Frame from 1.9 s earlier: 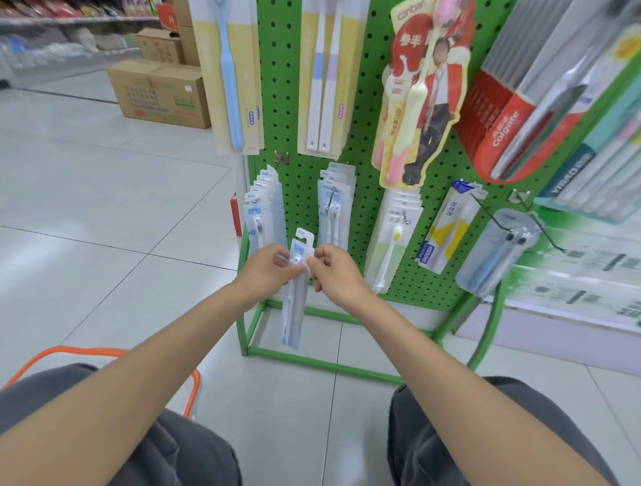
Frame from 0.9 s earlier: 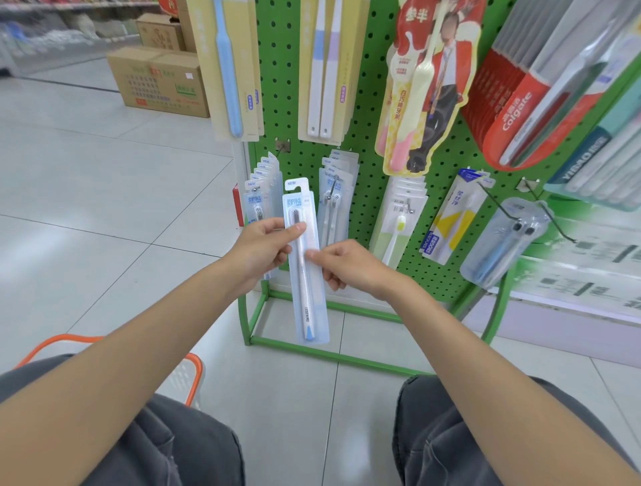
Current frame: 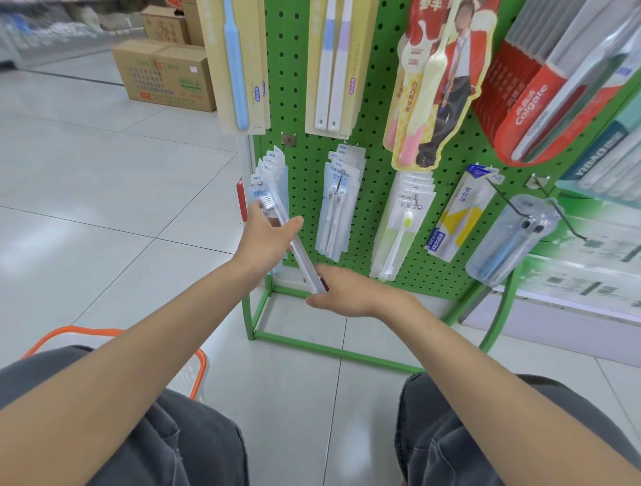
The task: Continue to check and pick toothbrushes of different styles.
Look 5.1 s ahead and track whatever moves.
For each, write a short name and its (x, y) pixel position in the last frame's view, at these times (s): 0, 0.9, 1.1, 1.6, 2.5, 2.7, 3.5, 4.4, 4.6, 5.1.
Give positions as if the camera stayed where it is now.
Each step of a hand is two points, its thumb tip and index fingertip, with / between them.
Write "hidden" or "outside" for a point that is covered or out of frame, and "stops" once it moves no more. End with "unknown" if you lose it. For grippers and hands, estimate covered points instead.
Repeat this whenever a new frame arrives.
single toothbrush in pale blue pack: (295, 246) (307, 253) (311, 266) (313, 273) (318, 262) (320, 257) (295, 195) (292, 200) (290, 199) hidden
left hand: (299, 215)/(278, 206) (303, 220)/(319, 227) (313, 227)/(330, 234) (318, 230)/(334, 245) (311, 258)/(311, 245) (285, 223)/(290, 217) (260, 183)/(272, 203) (261, 182)/(272, 201) (261, 182)/(271, 202) (275, 207)/(277, 223)
right hand: (303, 301)/(309, 293) (306, 267)/(314, 281) (319, 237)/(322, 240) (345, 213)/(338, 229) (331, 218)/(331, 235) (327, 220)/(325, 235) (308, 169)/(303, 181) (289, 160)/(280, 169) (290, 163)/(283, 171) (288, 193)/(295, 180)

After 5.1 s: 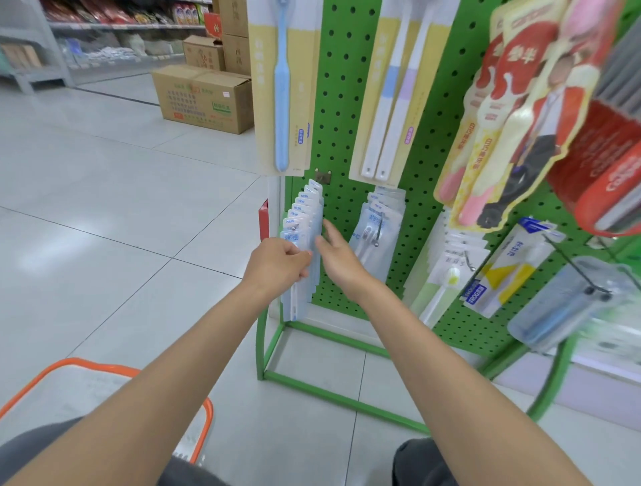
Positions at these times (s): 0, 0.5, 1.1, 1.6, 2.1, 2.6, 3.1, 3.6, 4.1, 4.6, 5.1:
twin toothbrush pack, pale blue: (370, 243) (370, 243) (383, 260) (389, 315) (414, 370) (402, 363) (412, 349) (407, 345) (394, 320) (410, 363) (414, 366)
left hand: (305, 252)/(306, 269) (351, 260)/(364, 254) (356, 241)/(362, 217) (367, 263)/(373, 256) (393, 307)/(393, 317) (388, 296)/(397, 302) (389, 280)/(394, 281) (435, 309)/(401, 270) (383, 283)/(390, 260) (402, 313)/(416, 297) (405, 315)/(423, 305)
right hand: (319, 235)/(327, 219) (383, 276)/(383, 266) (395, 233)/(389, 235) (408, 271)/(405, 286) (421, 290)/(430, 324) (398, 328)/(399, 316) (383, 383)/(407, 383) (392, 392)/(386, 365) (380, 390)/(382, 369) (425, 312)/(426, 338) (435, 293)/(440, 313)

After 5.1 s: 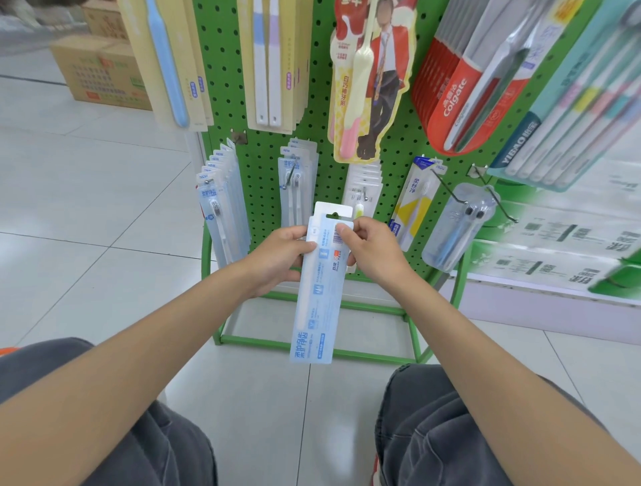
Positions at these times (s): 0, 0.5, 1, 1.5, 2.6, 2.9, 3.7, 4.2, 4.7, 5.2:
twin toothbrush pack, pale blue: (322, 284) (337, 269) (314, 266) (302, 221) (281, 185) (287, 201) stops
twin toothbrush pack, pale blue: hidden hidden hidden hidden hidden hidden hidden (311, 211) (317, 238) (320, 274)
left hand: (315, 246)/(331, 236) (330, 259)/(329, 236) (327, 252)/(319, 248) (287, 197)/(283, 177) (283, 167)/(274, 142) (295, 171)/(288, 150) (296, 171)/(288, 151) (299, 171)/(293, 154) (299, 176)/(290, 156) (288, 237)/(280, 224)
right hand: (339, 224)/(347, 242) (330, 228)/(321, 245) (338, 222)/(332, 220) (323, 188)/(321, 198) (312, 166)/(306, 166) (312, 167)/(312, 161) (310, 179)/(309, 185) (321, 184)/(316, 191) (331, 219)/(322, 218) (329, 237)/(329, 238)

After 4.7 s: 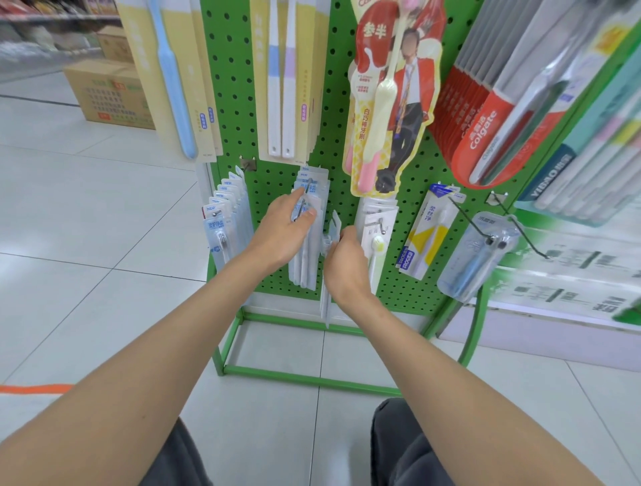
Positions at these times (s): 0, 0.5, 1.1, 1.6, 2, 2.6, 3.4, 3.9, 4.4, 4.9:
twin toothbrush pack, pale blue: (330, 271) (332, 310) (341, 312) (327, 298) (325, 285) (328, 287) (317, 271) (319, 288) (321, 305) (316, 312)
left hand: (311, 206)/(301, 185) (298, 271)/(289, 254) (331, 301)/(315, 311) (321, 273)/(325, 277) (313, 258)/(319, 263) (345, 271)/(326, 259) (311, 254)/(323, 246) (315, 246)/(331, 256) (324, 253)/(343, 270) (330, 259)/(348, 284)
right hand: (344, 250)/(335, 249) (343, 271)/(343, 272) (347, 254)/(375, 281) (353, 270)/(358, 292) (329, 324)/(337, 329) (325, 342)/(328, 342) (311, 355)/(314, 314) (334, 279)/(336, 267) (358, 246)/(347, 262) (362, 243)/(349, 272)

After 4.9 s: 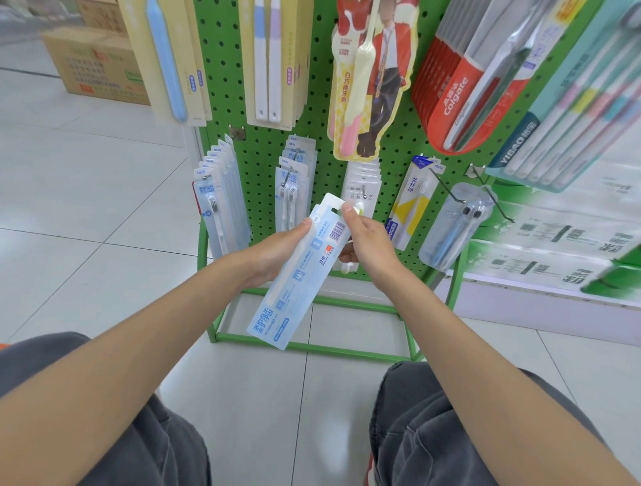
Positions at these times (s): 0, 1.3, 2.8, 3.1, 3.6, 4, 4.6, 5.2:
twin toothbrush pack, pale blue: (301, 273) (327, 247) (283, 198) stops
twin toothbrush pack, pale blue: hidden hidden hidden hidden hidden hidden (315, 217) (311, 264)
left hand: (315, 221)/(332, 246) (288, 222)/(296, 200) (298, 195)/(294, 155) (298, 199)/(293, 154) (297, 196)/(293, 148) (299, 195)/(293, 150) (300, 196)/(293, 150) (287, 226)/(260, 177)
right hand: (345, 206)/(333, 235) (347, 202)/(348, 206) (312, 173)/(298, 172) (305, 172)/(293, 170) (312, 149)/(314, 153) (311, 162)/(311, 158) (323, 181)/(323, 182) (322, 227)/(320, 222)

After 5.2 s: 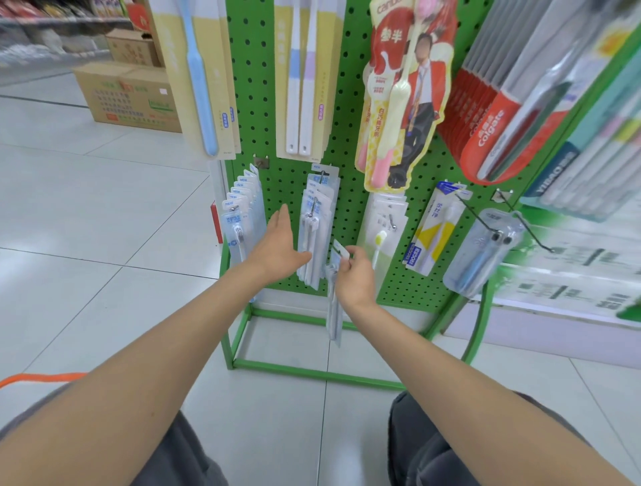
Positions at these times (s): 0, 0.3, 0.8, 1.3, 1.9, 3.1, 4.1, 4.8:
twin toothbrush pack, pale blue: (335, 293) (333, 308) (344, 309) (331, 304) (331, 298) (335, 287) (319, 286) (308, 292)
left hand: (312, 255)/(284, 205) (318, 281)/(310, 262) (344, 284)/(324, 289) (345, 267)/(333, 262) (325, 237)/(334, 248) (322, 225)/(322, 236) (337, 259)/(309, 221) (295, 253)/(306, 240)
right hand: (347, 255)/(344, 249) (350, 265)/(339, 262) (342, 249)/(347, 256) (365, 245)/(354, 249) (351, 251)/(337, 257) (319, 292)/(313, 279) (308, 358)/(309, 293) (321, 381)/(311, 346)

